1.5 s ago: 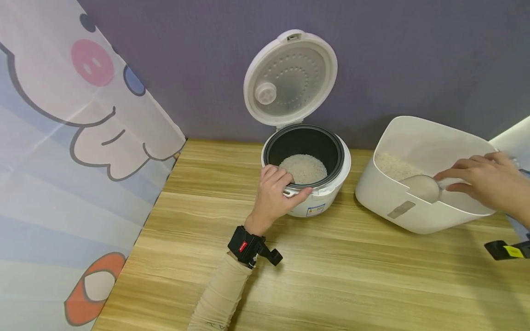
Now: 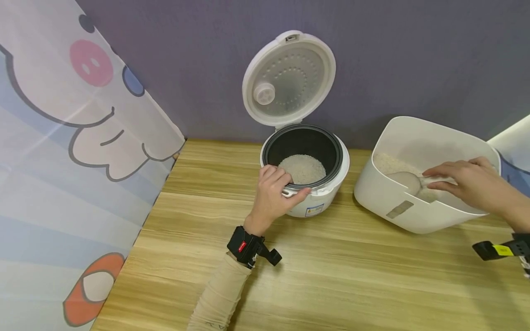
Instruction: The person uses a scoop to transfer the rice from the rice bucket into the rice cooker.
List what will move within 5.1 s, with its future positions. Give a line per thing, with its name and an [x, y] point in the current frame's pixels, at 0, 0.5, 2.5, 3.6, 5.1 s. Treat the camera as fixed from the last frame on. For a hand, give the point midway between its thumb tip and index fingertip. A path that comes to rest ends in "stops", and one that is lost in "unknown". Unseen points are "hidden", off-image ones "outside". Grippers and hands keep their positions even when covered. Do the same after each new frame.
clear plastic rice scoop: [413, 184] [418, 178] [433, 152] [368, 127] [360, 125]
right hand: [434, 182] [442, 175] [475, 141] [403, 118] [390, 114]

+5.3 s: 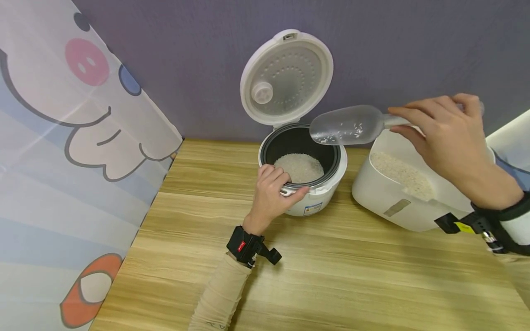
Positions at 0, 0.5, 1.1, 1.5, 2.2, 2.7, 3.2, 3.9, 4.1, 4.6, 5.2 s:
clear plastic rice scoop: [364, 124] [416, 132] [439, 158] [440, 162] [423, 162] [410, 169] [406, 173] [405, 179] [405, 180] [404, 181] [410, 181]
right hand: [398, 113] [462, 128] [485, 156] [479, 160] [462, 170] [440, 170] [435, 176] [431, 184] [428, 184] [427, 185] [436, 186]

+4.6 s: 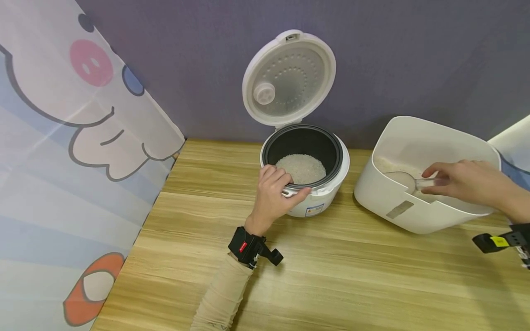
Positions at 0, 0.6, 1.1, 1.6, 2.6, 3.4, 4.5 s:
clear plastic rice scoop: [407, 183] [413, 183] [419, 183] [426, 182] [440, 176] [437, 159] [376, 150]
right hand: [431, 187] [441, 189] [449, 186] [460, 189] [481, 179] [482, 161] [414, 151]

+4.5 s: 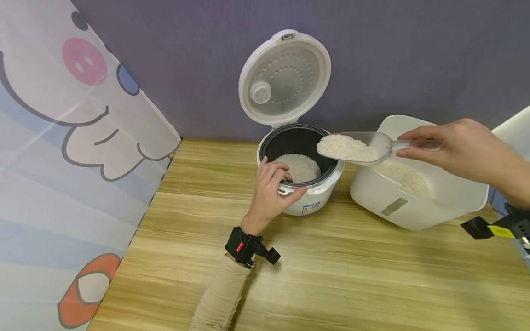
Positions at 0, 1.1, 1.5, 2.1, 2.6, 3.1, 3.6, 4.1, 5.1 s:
clear plastic rice scoop: [371, 148] [366, 146] [361, 143] [360, 142] [355, 141] [351, 141] [360, 140] [389, 148] [447, 163]
right hand: [408, 149] [401, 143] [392, 140] [391, 140] [385, 136] [387, 140] [399, 137] [427, 152] [483, 160]

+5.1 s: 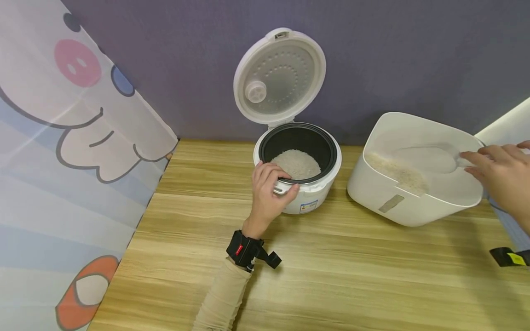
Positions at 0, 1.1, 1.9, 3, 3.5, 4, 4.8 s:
clear plastic rice scoop: [441, 158] [436, 181] [418, 183] [402, 178] [414, 172] [420, 170] [429, 162]
right hand: [476, 154] [466, 179] [443, 187] [424, 178] [442, 172] [452, 168] [470, 156]

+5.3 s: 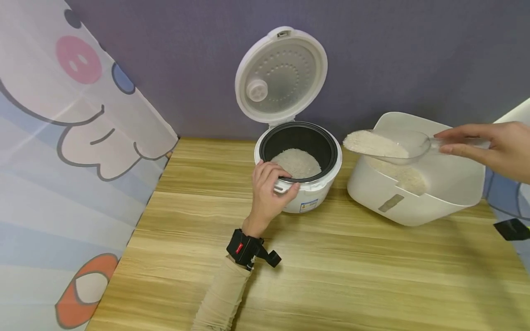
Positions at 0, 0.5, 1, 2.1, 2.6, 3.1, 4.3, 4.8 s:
clear plastic rice scoop: [407, 145] [371, 136] [363, 132] [353, 123] [357, 126] [391, 131] [439, 162] [432, 176]
right hand: [448, 140] [408, 127] [401, 123] [384, 115] [388, 119] [431, 133] [474, 158] [465, 175]

